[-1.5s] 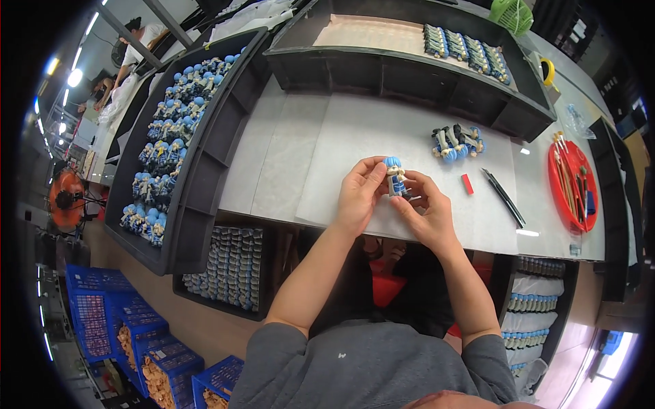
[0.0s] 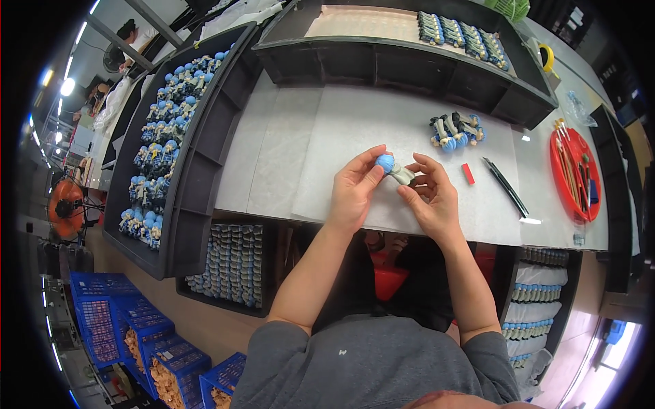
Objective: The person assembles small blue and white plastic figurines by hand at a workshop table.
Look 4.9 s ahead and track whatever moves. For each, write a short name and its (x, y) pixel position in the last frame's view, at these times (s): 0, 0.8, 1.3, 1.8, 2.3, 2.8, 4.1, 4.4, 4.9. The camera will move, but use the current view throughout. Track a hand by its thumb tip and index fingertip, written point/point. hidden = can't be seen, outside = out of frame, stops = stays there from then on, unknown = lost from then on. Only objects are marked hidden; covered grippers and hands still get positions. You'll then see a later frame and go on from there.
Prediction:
blue-haired figurine: (395, 170) (397, 170) (399, 173) (395, 172) (395, 169) (400, 171) (548, 355) (529, 362) (526, 358)
left hand: (382, 168)/(385, 148) (381, 173)/(385, 147) (386, 173)/(390, 150) (384, 167)/(385, 151) (382, 167)/(384, 149) (387, 169)/(386, 150) (350, 145)/(356, 149) (352, 149)/(357, 148) (348, 145)/(355, 149)
right hand: (400, 190)/(414, 157) (404, 190)/(417, 157) (414, 178)/(411, 165) (406, 182)/(403, 172) (400, 189)/(408, 168) (413, 181)/(408, 171) (546, 350)/(549, 352) (525, 365)/(529, 366) (523, 361)/(526, 359)

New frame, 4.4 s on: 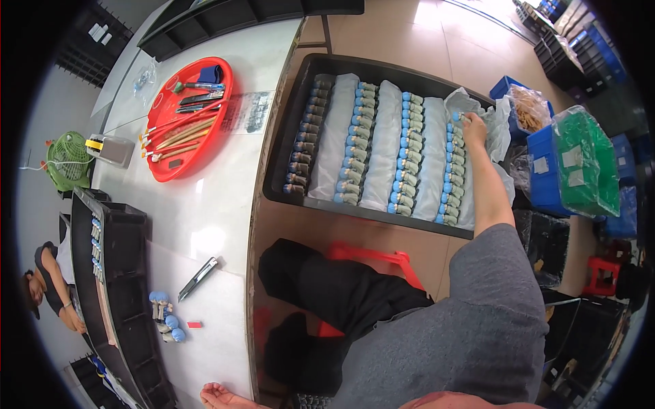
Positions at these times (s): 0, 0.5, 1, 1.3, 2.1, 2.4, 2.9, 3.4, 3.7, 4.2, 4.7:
blue-haired figurine: (174, 335) (174, 335) (174, 335) (174, 335) (174, 335) (174, 335) (174, 335) (174, 335) (168, 326) (196, 365) (210, 375)
left hand: (203, 395)/(203, 387) (201, 396)/(204, 388) (201, 395)/(204, 387) (201, 394)/(204, 387) (202, 395)/(204, 389) (202, 395)/(205, 388) (211, 392)/(210, 389) (212, 380)/(212, 378) (213, 376)/(213, 374) (207, 379)/(198, 371) (203, 386)/(196, 372)
right hand: (465, 121)/(467, 115) (459, 122)/(458, 117) (461, 164)/(451, 161) (460, 204)/(448, 204) (460, 172)/(451, 167) (462, 160)/(454, 156) (442, 127)/(436, 115) (200, 306)/(184, 315) (183, 329)/(165, 330) (201, 368)/(178, 360) (227, 381)/(209, 369)

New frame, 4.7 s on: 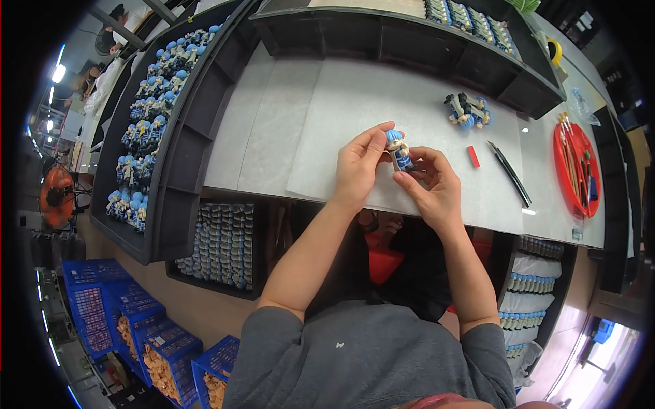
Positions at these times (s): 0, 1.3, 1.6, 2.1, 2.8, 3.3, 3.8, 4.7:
left hand: (383, 133)/(394, 125) (386, 138)/(395, 128) (391, 140)/(393, 128) (386, 138)/(389, 128) (388, 151)/(394, 125) (396, 156)/(394, 131) (397, 157)/(391, 129) (391, 166)/(390, 128)
right hand: (396, 175)/(410, 151) (395, 179)/(413, 148) (398, 180)/(416, 147) (400, 173)/(414, 146) (410, 169)/(425, 143) (411, 172)/(431, 141) (410, 171)/(429, 141) (408, 172)/(420, 147)

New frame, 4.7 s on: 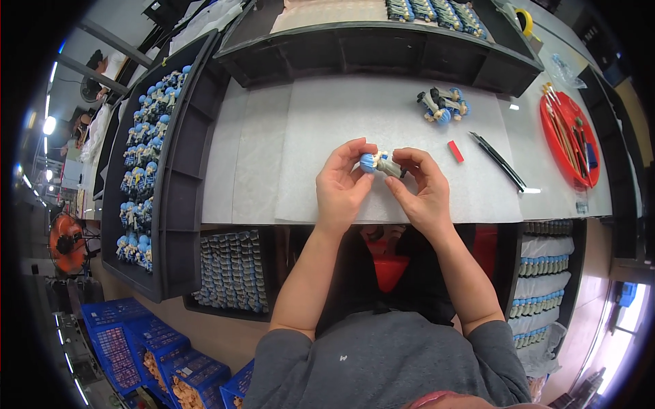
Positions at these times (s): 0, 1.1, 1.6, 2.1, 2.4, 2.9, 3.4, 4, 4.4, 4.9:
blue-haired figurine: (381, 164) (372, 167) (357, 157) (564, 319) (546, 338) (546, 331) (552, 331) hidden hidden hidden
white foam wrapping sheet: (542, 348) (542, 348) (542, 348) (542, 348) (542, 348) (542, 348) (552, 359) (555, 346) (541, 330) (532, 326)
left hand: (372, 177)/(365, 140) (369, 180)/(363, 147) (337, 157)/(344, 137) (351, 153)/(349, 139) (344, 151)/(343, 140) (345, 152)/(346, 142) (344, 151)/(343, 140) (331, 148)/(338, 138) (328, 147)/(334, 137) (326, 145)/(331, 134)
right hand: (390, 180)/(398, 153) (385, 181)/(393, 156) (396, 178)/(405, 165) (558, 320)/(561, 322) (542, 341)/(546, 341) (542, 333)/(546, 329) (530, 366)/(541, 375) (534, 325)/(537, 329) (518, 287)/(523, 287) (541, 342)/(541, 348)

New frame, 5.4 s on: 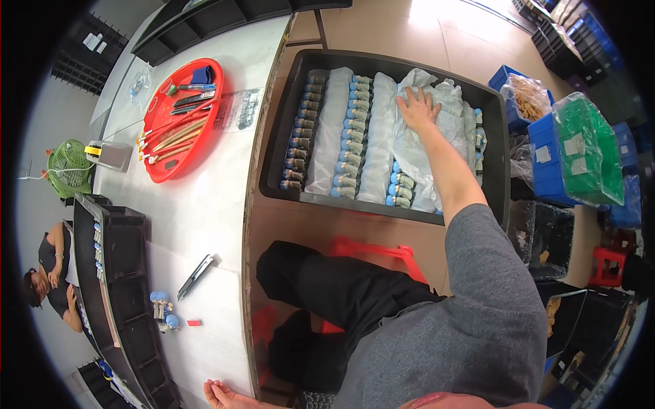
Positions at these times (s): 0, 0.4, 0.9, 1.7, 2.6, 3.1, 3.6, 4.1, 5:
left hand: (210, 388)/(203, 383) (212, 387)/(205, 384) (211, 388)/(206, 384) (211, 388)/(205, 384) (210, 388)/(203, 383) (212, 389)/(205, 383) (218, 386)/(209, 381) (220, 376)/(214, 373) (221, 369)/(216, 366)
right hand: (399, 99)/(408, 89) (442, 88)/(449, 79) (441, 86)/(437, 82) (428, 89)/(442, 81) (427, 210)/(428, 205) (429, 180)/(432, 184) (391, 197)/(405, 197) (236, 324)/(227, 321) (180, 327)/(154, 321)

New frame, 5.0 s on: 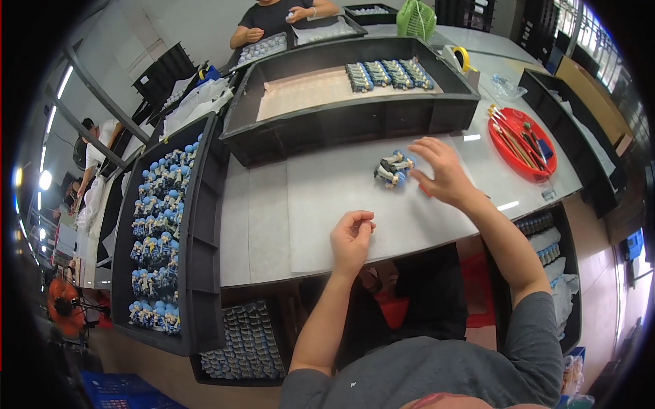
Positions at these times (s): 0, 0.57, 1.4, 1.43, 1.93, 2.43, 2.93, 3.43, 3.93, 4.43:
bunch of four blue-haired figurines: (360, 81) (360, 81) (358, 79) (357, 81) (357, 84) (346, 54) (343, 186) stops
left hand: (368, 220)/(372, 215) (379, 225)/(384, 219) (356, 93)/(359, 74) (356, 94)/(359, 74) (359, 99)/(361, 82) (342, 73)/(347, 54) (342, 212)/(354, 183) (369, 78)/(368, 65) (352, 83)/(352, 65) (349, 84)/(344, 67)
right hand: (413, 174)/(412, 146) (457, 175)/(456, 157) (450, 223)/(449, 210) (450, 223)/(449, 210) (451, 226)/(450, 215) (451, 218)/(451, 208) (452, 216)/(453, 206) (449, 219)/(450, 208) (453, 225)/(452, 215) (453, 225)/(452, 215)

